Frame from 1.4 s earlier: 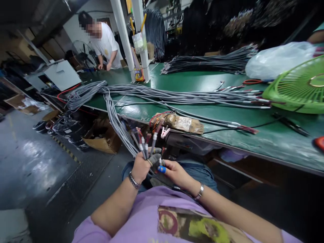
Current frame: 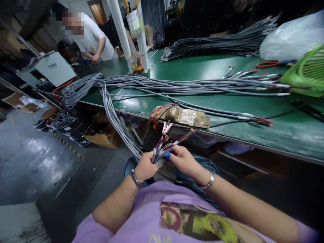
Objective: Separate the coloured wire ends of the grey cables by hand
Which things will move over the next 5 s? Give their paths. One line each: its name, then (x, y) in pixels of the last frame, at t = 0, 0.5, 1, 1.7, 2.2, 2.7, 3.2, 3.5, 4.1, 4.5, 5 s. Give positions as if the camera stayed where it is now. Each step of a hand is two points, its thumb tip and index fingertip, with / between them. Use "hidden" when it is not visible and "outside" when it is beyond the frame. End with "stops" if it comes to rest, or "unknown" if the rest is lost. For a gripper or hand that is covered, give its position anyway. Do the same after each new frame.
bunch of grey cables with coloured wire ends: (159, 154) (142, 147) (150, 149) (149, 149) (144, 144) (150, 135) (151, 136) (148, 139) (152, 137) (152, 138) (148, 140)
left hand: (170, 163)/(166, 164) (156, 148)/(154, 152) (164, 152)/(160, 158) (162, 152)/(160, 158) (159, 147)/(156, 152) (164, 142)/(160, 145) (165, 143)/(161, 146) (164, 142)/(161, 147) (167, 139)/(165, 144) (166, 140)/(164, 146) (165, 141)/(162, 147)
right hand: (162, 153)/(165, 155) (171, 141)/(172, 146) (158, 147)/(162, 151) (158, 148)/(162, 152) (174, 130)/(171, 135) (170, 121)/(164, 128) (174, 119)/(167, 128) (169, 124)/(165, 129) (171, 120)/(164, 128) (171, 121)/(166, 130) (169, 123)/(164, 129)

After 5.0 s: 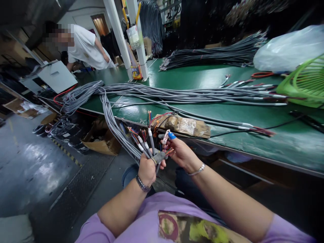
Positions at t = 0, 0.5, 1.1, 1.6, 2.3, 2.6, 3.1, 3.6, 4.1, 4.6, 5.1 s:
bunch of grey cables with coloured wire ends: (148, 150) (152, 147) (149, 150) (147, 148) (148, 148) (146, 151) (148, 148) (149, 148) (153, 157) (149, 154) (151, 146)
left hand: (164, 152)/(162, 158) (166, 149)/(164, 154) (164, 153)/(162, 158) (162, 152)/(161, 156) (163, 151)/(161, 156) (162, 153)/(160, 158) (164, 149)/(162, 154) (163, 149)/(162, 153) (168, 159)/(166, 164) (164, 156)/(163, 162) (165, 147)/(164, 152)
right hand: (168, 133)/(164, 139) (168, 133)/(165, 137) (171, 131)/(166, 137) (169, 130)/(163, 137) (174, 128)/(164, 137) (168, 133)/(164, 137) (171, 130)/(163, 138) unknown

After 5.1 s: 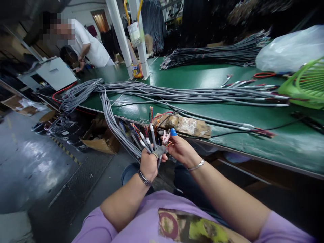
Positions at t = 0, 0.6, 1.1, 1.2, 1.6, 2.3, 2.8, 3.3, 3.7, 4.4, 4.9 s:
bunch of grey cables with coloured wire ends: (150, 145) (151, 153) (152, 156) (151, 155) (150, 155) (146, 149) (150, 146) (151, 146) (149, 149) (149, 146) (146, 149)
left hand: (165, 146)/(164, 151) (165, 153)/(164, 160) (167, 160)/(165, 165) (165, 158)/(165, 163) (164, 156)/(164, 161) (161, 150)/(161, 155) (166, 147)/(165, 152) (167, 149)/(165, 153) (165, 152)/(164, 157) (165, 147)/(164, 152) (164, 153)/(163, 156)
right hand: (170, 129)/(164, 137) (167, 151)/(165, 154) (166, 150)/(163, 153) (169, 148)/(166, 151) (161, 153)/(162, 156) (173, 134)/(168, 141) (172, 129)/(163, 138) (173, 130)/(162, 139) (171, 131)/(166, 136) stops

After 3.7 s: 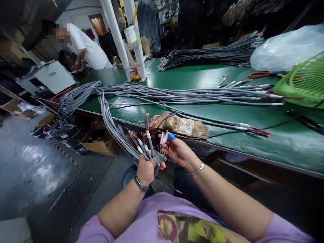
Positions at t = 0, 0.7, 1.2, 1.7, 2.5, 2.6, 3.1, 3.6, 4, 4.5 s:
bunch of grey cables with coloured wire ends: (147, 151) (147, 148) (145, 151) (147, 149) (148, 149) (148, 149) (154, 155) (147, 154) (147, 148) (151, 146)
left hand: (164, 154)/(163, 159) (163, 149)/(163, 154) (163, 155)/(162, 158) (164, 150)/(163, 155) (165, 151)/(163, 156) (165, 152)/(163, 157) (168, 160)/(165, 165) (163, 156)/(160, 159) (163, 151)/(161, 154) (166, 151)/(164, 154)
right hand: (169, 133)/(164, 138) (168, 132)/(163, 137) (168, 134)/(164, 139) (169, 132)/(160, 138) (171, 131)/(163, 139) (172, 131)/(164, 139) (163, 157)/(163, 160) (173, 144)/(169, 148) (169, 134)/(164, 142) unknown

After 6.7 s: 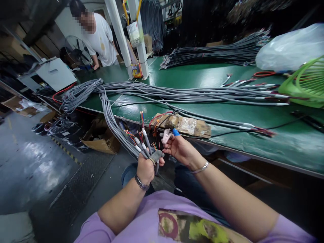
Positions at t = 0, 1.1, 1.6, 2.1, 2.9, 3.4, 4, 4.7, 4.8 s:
bunch of grey cables with coloured wire ends: (145, 151) (147, 148) (153, 155) (149, 146) (151, 145) (150, 150) (145, 148) (152, 146) (151, 146)
left hand: (161, 150)/(160, 154) (162, 147)/(162, 154) (169, 159)/(166, 163) (164, 148)/(163, 152) (167, 147)/(164, 151) (165, 153)/(164, 155) (160, 147)/(160, 153) (166, 146)/(165, 152) (166, 146)/(164, 152)
right hand: (171, 130)/(165, 137) (175, 131)/(165, 139) (164, 150)/(165, 153) (171, 131)/(168, 139) (172, 129)/(166, 137) (163, 149)/(164, 153) (176, 133)/(170, 143) (173, 127)/(165, 135) (173, 127)/(165, 136)

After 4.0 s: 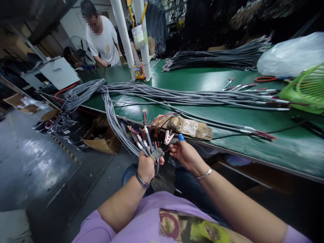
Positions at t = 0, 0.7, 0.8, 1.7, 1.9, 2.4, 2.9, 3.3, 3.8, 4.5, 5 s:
bunch of grey cables with coloured wire ends: (146, 148) (153, 146) (153, 146) (154, 163) (142, 171) (115, 173) (146, 172) (151, 156) (159, 162) (82, 161) (144, 159)
left hand: (162, 148)/(161, 153) (168, 146)/(166, 152) (167, 147)/(166, 152) (169, 173)/(169, 163) (155, 171)/(160, 166) (130, 169)/(136, 172) (164, 173)/(166, 164) (164, 163)/(163, 163) (168, 175)/(167, 167) (93, 157)/(103, 168) (158, 161)/(165, 155)
right hand: (177, 134)/(171, 144) (174, 128)/(166, 136) (174, 128)/(166, 136) (161, 164)/(158, 162) (165, 162)/(161, 162) (168, 166)/(166, 166) (169, 160)/(166, 160) (162, 160)/(160, 156) (160, 165)/(164, 168) (182, 160)/(183, 162) (166, 169)/(167, 175)

